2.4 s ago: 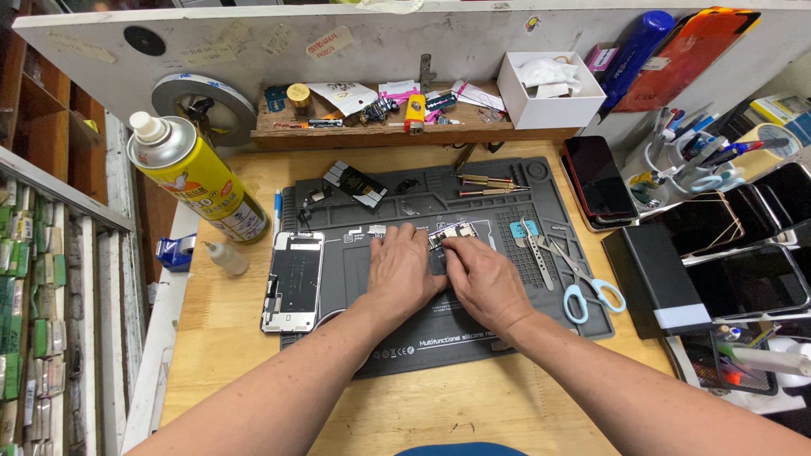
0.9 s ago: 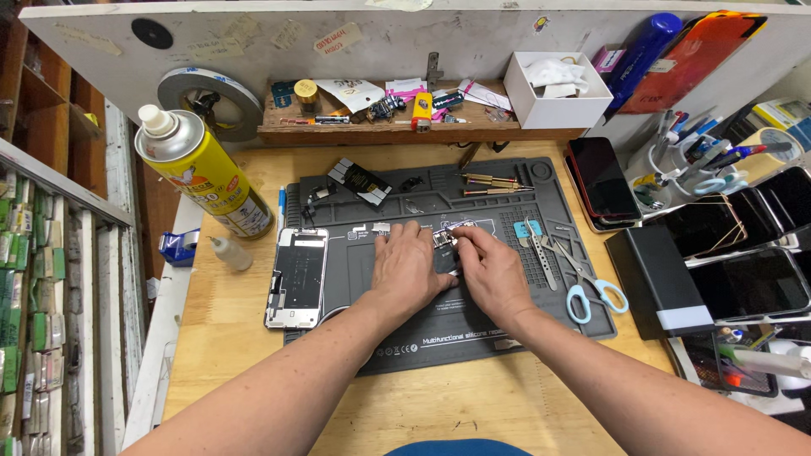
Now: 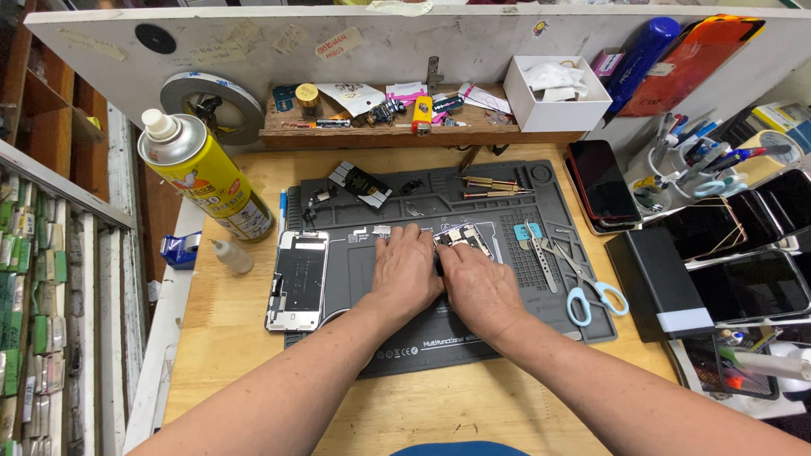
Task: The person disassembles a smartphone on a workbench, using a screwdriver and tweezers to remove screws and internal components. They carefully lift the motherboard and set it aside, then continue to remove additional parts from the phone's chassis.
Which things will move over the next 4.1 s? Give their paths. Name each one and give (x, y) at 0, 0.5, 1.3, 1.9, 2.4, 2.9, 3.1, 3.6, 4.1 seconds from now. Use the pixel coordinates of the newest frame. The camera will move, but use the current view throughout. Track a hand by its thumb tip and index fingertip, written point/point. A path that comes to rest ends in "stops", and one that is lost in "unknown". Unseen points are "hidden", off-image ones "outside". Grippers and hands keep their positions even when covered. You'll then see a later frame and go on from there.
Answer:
left hand: (436, 277)/(428, 249) (453, 286)/(429, 248) stops
right hand: (449, 273)/(441, 249) (464, 260)/(460, 246) (456, 275)/(452, 259) (464, 260)/(461, 247) (462, 262)/(456, 250) (467, 255)/(460, 244) (467, 255)/(459, 245) (459, 262)/(455, 247) (461, 252)/(456, 238)

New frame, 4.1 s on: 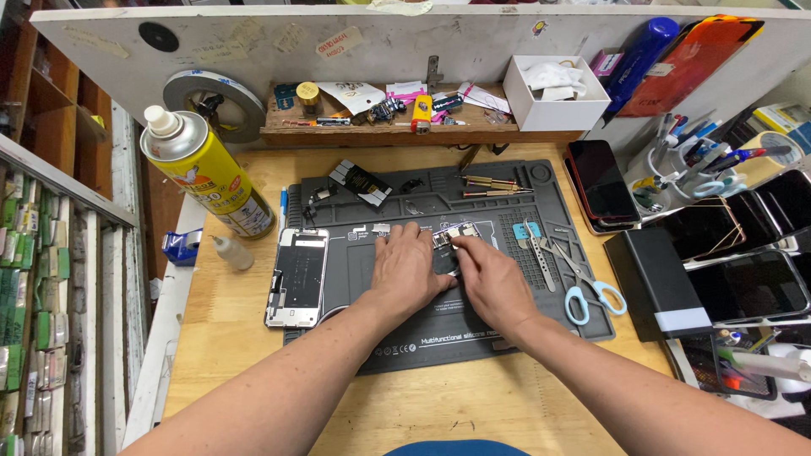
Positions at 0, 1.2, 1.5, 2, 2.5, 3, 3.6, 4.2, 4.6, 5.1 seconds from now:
flat metal pry tool: hidden (460, 263) (451, 263) (445, 264) (453, 270) (447, 269) stops
left hand: (450, 283)/(428, 243) (421, 263)/(406, 236) (422, 274)/(403, 238) (427, 296)/(420, 246) (427, 297)/(425, 259) (426, 298)/(422, 264) (426, 297)/(422, 265) (420, 253)/(411, 249) (413, 257)/(405, 249) (412, 254)/(404, 245)
right hand: (461, 251)/(455, 237) (479, 271)/(471, 273) (465, 273)/(465, 274) (461, 275)/(465, 275) (464, 284)/(467, 275) (459, 285)/(467, 283) stops

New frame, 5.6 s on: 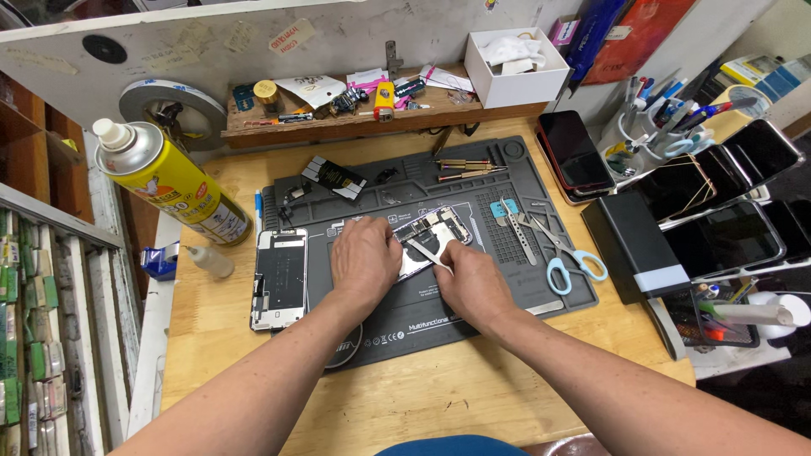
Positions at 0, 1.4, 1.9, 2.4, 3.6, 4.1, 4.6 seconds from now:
opened smartphone chassis: (423, 243) (404, 258) (398, 257) (401, 255) (405, 249) stops
left hand: (393, 241)/(388, 239) (385, 257)/(379, 251) (380, 259)/(376, 252) (380, 261)/(377, 250) (389, 266)/(379, 248) (395, 275)/(380, 249) (399, 275)/(381, 250)
right hand: (437, 268)/(447, 265) (403, 248)/(410, 236) (393, 251)/(397, 244) (395, 246)/(401, 241) (394, 246)/(403, 244) (396, 250)/(402, 244) (392, 241)/(401, 239)

